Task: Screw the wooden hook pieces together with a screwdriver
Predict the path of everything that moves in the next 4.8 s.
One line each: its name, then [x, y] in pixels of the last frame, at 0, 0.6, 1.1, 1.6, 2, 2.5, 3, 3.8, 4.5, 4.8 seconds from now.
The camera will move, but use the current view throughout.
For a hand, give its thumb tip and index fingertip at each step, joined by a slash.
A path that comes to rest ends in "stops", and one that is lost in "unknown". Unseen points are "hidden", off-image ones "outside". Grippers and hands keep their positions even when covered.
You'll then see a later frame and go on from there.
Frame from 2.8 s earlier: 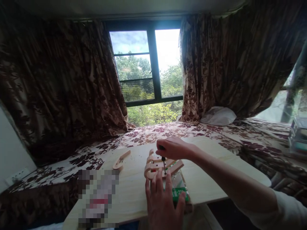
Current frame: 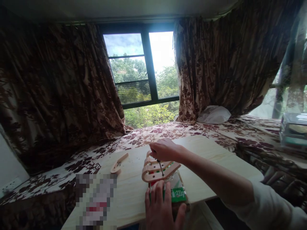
left hand: [180, 201]/[169, 183] [177, 200]/[168, 183] [181, 200]/[168, 183] [181, 201]/[169, 183] [181, 201]/[168, 183] [182, 201]/[170, 183] [187, 204]/[170, 183] stops
right hand: [152, 152]/[154, 152] [153, 152]/[151, 152] [153, 152]/[152, 151] [154, 152]/[152, 152] [153, 152]/[152, 152] [153, 151]/[153, 151] [153, 153]/[154, 152] [155, 157]/[155, 157] [158, 157]/[158, 156] [157, 158]/[158, 157]

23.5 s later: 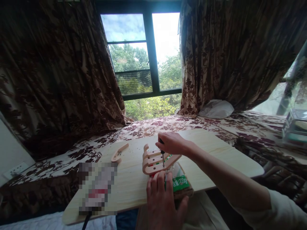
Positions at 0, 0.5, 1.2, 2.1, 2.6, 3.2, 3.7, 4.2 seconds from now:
right hand: [158, 143]/[161, 144] [158, 147]/[160, 146] [157, 145]/[160, 145] [158, 150]/[159, 150] [159, 147]/[160, 148] [159, 150]/[160, 150] [161, 150]/[162, 150] [157, 146]/[161, 146]

